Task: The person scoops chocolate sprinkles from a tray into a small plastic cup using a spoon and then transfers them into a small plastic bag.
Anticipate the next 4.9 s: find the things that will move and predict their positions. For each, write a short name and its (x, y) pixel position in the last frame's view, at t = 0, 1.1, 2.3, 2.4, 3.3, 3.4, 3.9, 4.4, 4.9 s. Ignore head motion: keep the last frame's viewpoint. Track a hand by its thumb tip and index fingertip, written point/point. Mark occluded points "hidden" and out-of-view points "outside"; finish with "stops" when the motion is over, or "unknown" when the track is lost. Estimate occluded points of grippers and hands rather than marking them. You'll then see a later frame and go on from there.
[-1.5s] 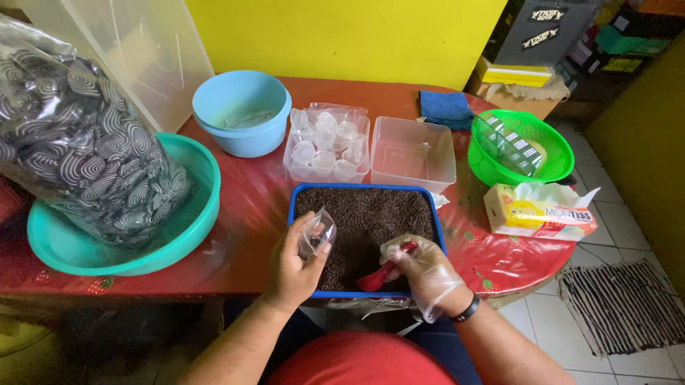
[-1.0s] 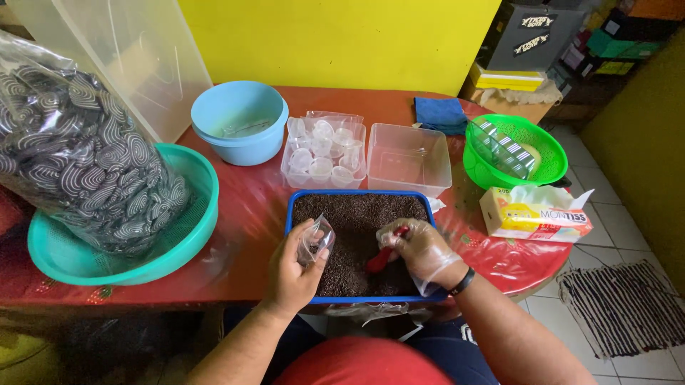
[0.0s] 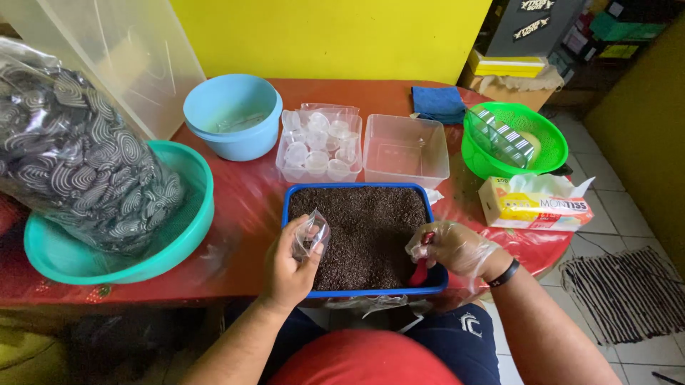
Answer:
red plastic spoon: (422, 264) (395, 265) (434, 252) (437, 265) (412, 217) (410, 215) (432, 260) (414, 253) (396, 208)
right hand: (413, 255)/(411, 252) (386, 250)/(385, 247) (423, 237)/(422, 238) (428, 250)/(428, 248) (404, 206)/(402, 205) (404, 203)/(402, 201) (425, 242)/(426, 241) (416, 241)/(413, 237) (399, 194)/(400, 189)

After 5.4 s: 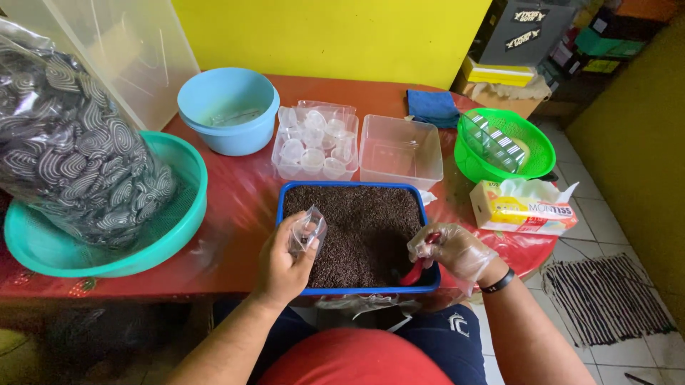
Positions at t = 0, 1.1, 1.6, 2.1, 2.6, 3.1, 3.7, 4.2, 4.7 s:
red plastic spoon: (417, 266) (384, 205) (364, 267) (359, 267) (362, 224) (339, 256) (339, 256) (350, 213) (375, 261)
small clear plastic bag: (307, 232) (308, 231) (307, 231) (306, 231) (296, 223) (291, 212) (287, 215) stops
left hand: (313, 239)/(305, 214) (312, 239)/(305, 214) (315, 237)/(304, 212) (312, 238)/(304, 214) (298, 222)/(289, 202) (294, 207)/(283, 187) (291, 214)/(280, 194) stops
right hand: (415, 252)/(411, 247) (389, 191)/(388, 187) (372, 244)/(369, 244) (359, 258)/(356, 257) (362, 212)/(361, 209) (347, 236)/(348, 236) (336, 246)/(335, 243) (353, 198)/(351, 197) (384, 240)/(380, 239)

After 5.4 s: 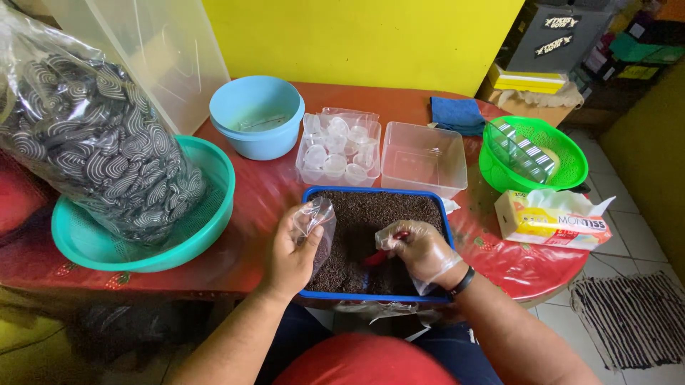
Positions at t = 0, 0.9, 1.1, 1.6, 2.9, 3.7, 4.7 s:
red plastic spoon: (382, 253) (400, 210) (415, 254) (422, 275) (378, 207) (335, 268) (347, 232)
small clear plastic bag: (316, 226) (326, 237) (326, 237) (328, 238) (326, 237) (292, 208) (292, 221)
left hand: (320, 225)/(311, 205) (327, 239)/(322, 220) (328, 240)/(324, 219) (327, 239)/(322, 218) (327, 239)/(323, 219) (291, 205)/(280, 185) (292, 216)/(283, 195)
right hand: (380, 243)/(378, 241) (412, 188)/(411, 189) (423, 234)/(422, 232) (419, 260)/(416, 257) (383, 190)/(383, 190) (343, 248)/(339, 247) (341, 216)/(340, 215)

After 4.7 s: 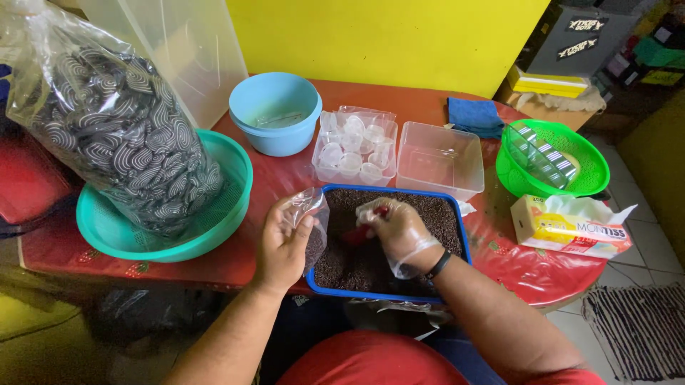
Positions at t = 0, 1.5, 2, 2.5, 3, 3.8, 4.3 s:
red plastic spoon: (362, 232) (350, 241) (384, 210) (374, 275) (378, 245) (404, 251) (404, 267)
small clear plastic bag: (309, 219) (302, 221) (304, 222) (307, 223) (314, 229) (325, 234) (348, 238)
left hand: (310, 215)/(302, 193) (304, 217)/(294, 195) (304, 219)/(296, 200) (306, 220)/(298, 202) (316, 226)/(310, 207) (325, 232)/(321, 212) (351, 236)/(347, 216)
right hand: (357, 216)/(355, 215) (353, 224)/(352, 223) (398, 191)/(395, 193) (380, 260)/(375, 257) (376, 232)/(375, 229) (416, 234)/(411, 233) (408, 254)/(404, 252)

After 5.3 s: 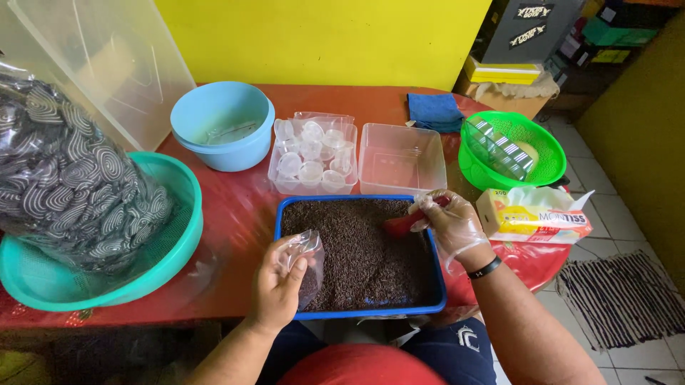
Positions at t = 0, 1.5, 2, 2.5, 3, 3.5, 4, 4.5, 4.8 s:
red plastic spoon: (409, 220) (406, 228) (401, 205) (364, 283) (319, 288) (325, 291) (381, 276) (391, 234) (387, 210)
small clear plastic bag: (304, 261) (303, 260) (304, 262) (299, 252) (287, 254) (282, 254) (309, 267) stops
left hand: (303, 260)/(300, 239) (303, 265)/(300, 243) (303, 264)/(300, 242) (294, 248)/(292, 229) (284, 251)/(279, 231) (280, 253)/(274, 231) (306, 262)/(306, 240) (310, 270)/(310, 243) (314, 273)/(308, 245)
right hand: (423, 200)/(421, 206) (416, 208)/(413, 214) (413, 184)/(411, 186) (377, 263)/(369, 261) (328, 272)/(321, 272) (332, 270)/(327, 271) (388, 262)/(383, 265) (401, 217)/(399, 221) (400, 191)/(401, 197)

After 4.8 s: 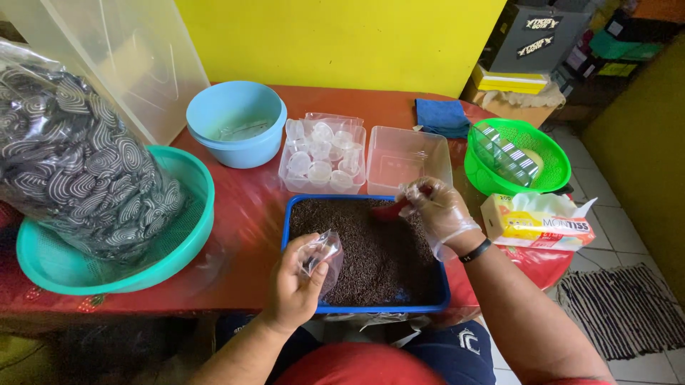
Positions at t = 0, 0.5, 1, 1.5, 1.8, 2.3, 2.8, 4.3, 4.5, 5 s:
red plastic spoon: (394, 209) (412, 288) (407, 287) (383, 290) (382, 288) (401, 263) (382, 254) (375, 286) (370, 285) (378, 288)
small clear plastic bag: (322, 258) (319, 255) (321, 259) (319, 258) (320, 260) (334, 266) (345, 267) (321, 267) stops
left hand: (323, 265)/(317, 238) (321, 261)/(315, 237) (324, 266)/(317, 240) (325, 265)/(315, 241) (326, 268)/(315, 240) (345, 280)/(333, 244) (359, 277)/(345, 242) (330, 288)/(315, 242) (333, 287)/(315, 242) (323, 284)/(312, 242)
right hand: (407, 191)/(408, 196) (420, 270)/(413, 273) (414, 268)/(414, 264) (392, 279)/(396, 269) (400, 267)/(395, 265) (436, 244)/(432, 247) (421, 238)/(413, 241) (387, 277)/(387, 267) (381, 280)/(376, 266) (377, 281)/(373, 276)

